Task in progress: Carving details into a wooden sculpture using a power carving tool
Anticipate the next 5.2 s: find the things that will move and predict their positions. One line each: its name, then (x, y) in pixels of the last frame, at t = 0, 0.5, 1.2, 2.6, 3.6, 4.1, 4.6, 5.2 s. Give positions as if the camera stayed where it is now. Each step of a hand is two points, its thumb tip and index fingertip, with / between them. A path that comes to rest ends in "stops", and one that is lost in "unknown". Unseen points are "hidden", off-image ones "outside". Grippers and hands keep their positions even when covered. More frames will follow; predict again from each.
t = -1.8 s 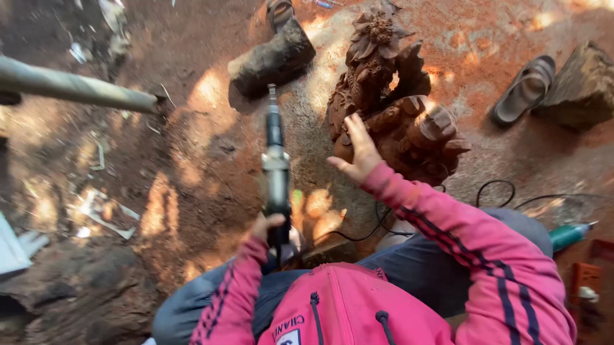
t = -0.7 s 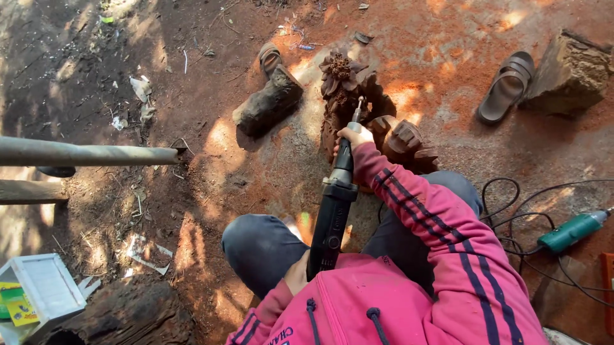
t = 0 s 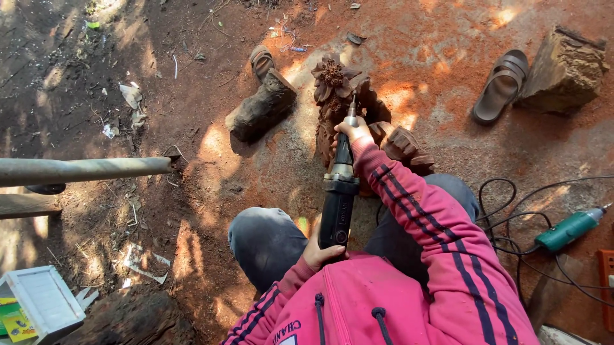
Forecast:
black power carving grinder: (341, 183) (343, 182) (342, 182) (349, 174) (349, 173) (348, 174) (349, 177) (350, 179)
left hand: (345, 249)/(330, 212) (349, 249)/(332, 212) (347, 249)/(328, 210) (356, 241)/(331, 203) (362, 235)/(336, 194) (361, 242)/(336, 201) (361, 246)/(338, 205) (364, 246)/(340, 204)
right hand: (334, 127)/(343, 121) (336, 126)/(345, 118) (334, 126)/(343, 118) (340, 120)/(348, 115) (343, 114)/(347, 117) (343, 117)/(350, 113) (343, 123)/(352, 120) (344, 123)/(350, 118)

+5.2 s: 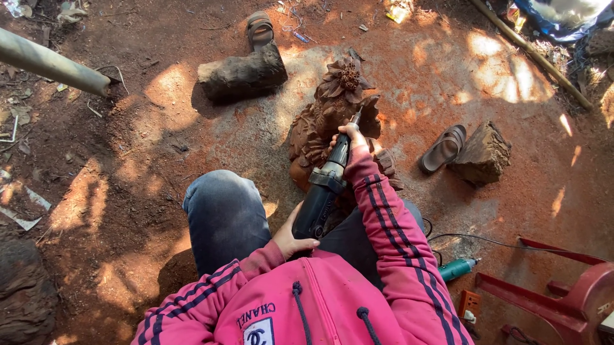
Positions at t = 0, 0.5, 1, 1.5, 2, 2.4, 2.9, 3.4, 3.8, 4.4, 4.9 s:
left hand: (327, 247)/(310, 201) (329, 247)/(311, 200) (320, 247)/(304, 206) (322, 242)/(306, 201) (321, 246)/(305, 206) (318, 249)/(302, 208) (316, 251)/(301, 209) (317, 247)/(302, 207) (317, 241)/(299, 199) (315, 242)/(300, 201) (327, 239)/(304, 197)
right hand: (336, 128)/(340, 126) (340, 126)/(346, 122) (334, 130)/(343, 125) (336, 127)/(343, 125) (334, 130)/(342, 125) (332, 134)/(338, 131) (331, 136)/(334, 134) (330, 134)/(335, 137) (328, 135)/(330, 139) stops

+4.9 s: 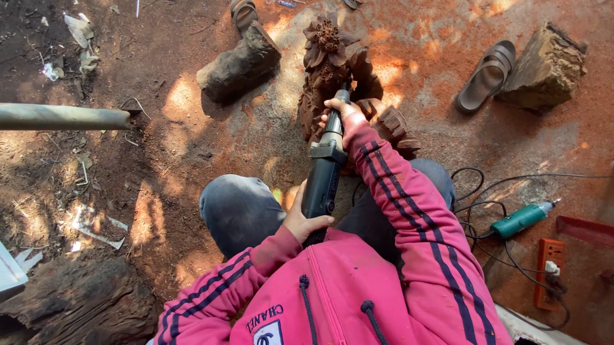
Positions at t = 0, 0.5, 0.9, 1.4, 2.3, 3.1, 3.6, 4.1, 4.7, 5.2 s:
black power carving grinder: (327, 154) (328, 153) (325, 152) (319, 148) (312, 148) (313, 154) (314, 158) (318, 164) (314, 155) (316, 163)
left hand: (340, 219)/(313, 178) (349, 214)/(318, 173) (336, 214)/(308, 170) (320, 200)/(301, 162) (313, 204)/(294, 164) (319, 218)/(297, 173) (320, 221)/(295, 181) (330, 223)/(299, 186) (335, 216)/(306, 173) (330, 224)/(298, 186)
right hand: (322, 103)/(331, 104) (323, 101)/(329, 104) (323, 101)/(326, 105) (321, 100)/(325, 105) (319, 98)/(324, 103) (320, 102)/(325, 106) (316, 104)/(324, 106) (313, 110)/(320, 111) (313, 105)/(319, 110) (311, 110)/(314, 114)

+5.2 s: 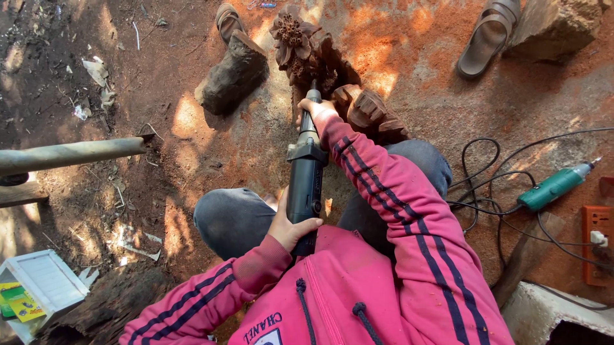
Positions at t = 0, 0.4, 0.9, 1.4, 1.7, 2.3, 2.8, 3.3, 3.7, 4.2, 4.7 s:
black power carving grinder: (306, 158) (305, 155) (303, 152) (306, 156) (317, 159) (307, 150) (315, 152) (309, 149) (312, 151) (312, 152) (331, 156)
left hand: (322, 218)/(291, 183) (319, 216)/(292, 179) (324, 212)/(295, 174) (329, 216)/(297, 177) (344, 214)/(306, 179) (330, 208)/(299, 168) (335, 209)/(299, 172) (334, 212)/(302, 169) (333, 210)/(301, 173) (334, 208)/(303, 171) (365, 209)/(321, 177)
right hand: (294, 107)/(301, 109) (295, 105)/(303, 108) (297, 102)/(305, 107) (297, 103)/(305, 107) (299, 106)/(306, 109) (302, 96)/(310, 101) (301, 99)/(308, 102) (303, 97)/(309, 101) (303, 98)/(309, 102) (303, 99)/(311, 101) (309, 105)/(315, 102)

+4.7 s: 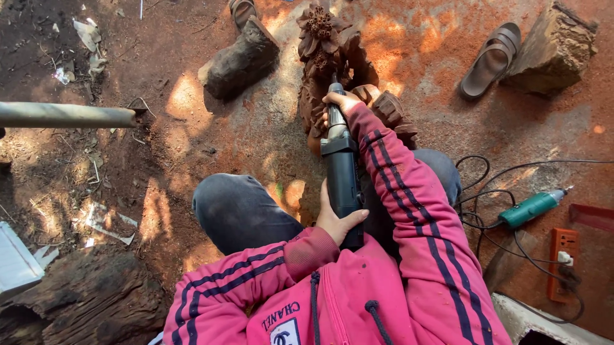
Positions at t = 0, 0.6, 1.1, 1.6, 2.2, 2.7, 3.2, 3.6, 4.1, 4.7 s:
black power carving grinder: (339, 152) (342, 151) (332, 142) (328, 139) (325, 148) (316, 160) (315, 153) (314, 153) (316, 156) (318, 160)
left hand: (372, 205)/(329, 171) (374, 205)/(329, 171) (351, 202)/(318, 163) (337, 202)/(308, 160) (340, 212)/(311, 165) (334, 223)/(303, 177) (340, 209)/(312, 167) (326, 211)/(299, 167) (330, 218)/(301, 174) (332, 219)/(302, 177)
right hand: (322, 100)/(326, 99) (324, 99)/(327, 97) (322, 91)/(329, 92) (322, 90)/(330, 92) (321, 97)/(327, 99) (313, 110)/(316, 114) (311, 101)/(313, 109) (312, 101)/(317, 110) (312, 104)/(315, 111) (311, 108)/(314, 112)

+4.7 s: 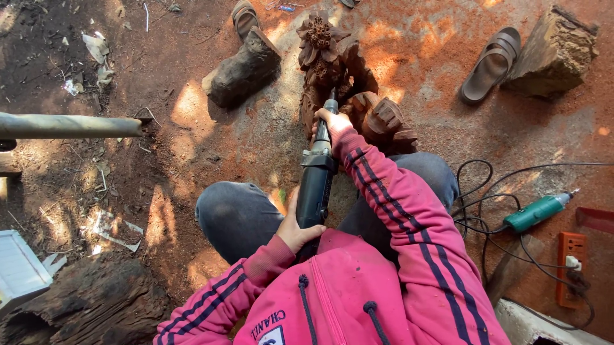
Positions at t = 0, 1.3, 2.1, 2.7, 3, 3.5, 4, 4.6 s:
left hand: (333, 224)/(303, 183) (339, 230)/(307, 187) (334, 229)/(306, 186) (332, 231)/(305, 189) (330, 236)/(302, 195) (329, 231)/(304, 189) stops
right hand: (311, 115)/(315, 118) (313, 117)/(317, 116) (312, 119)/(316, 123) (315, 121)/(316, 124) (307, 127)/(312, 126) (313, 122)/(316, 124) (306, 127)/(314, 124) (314, 124)/(319, 124)

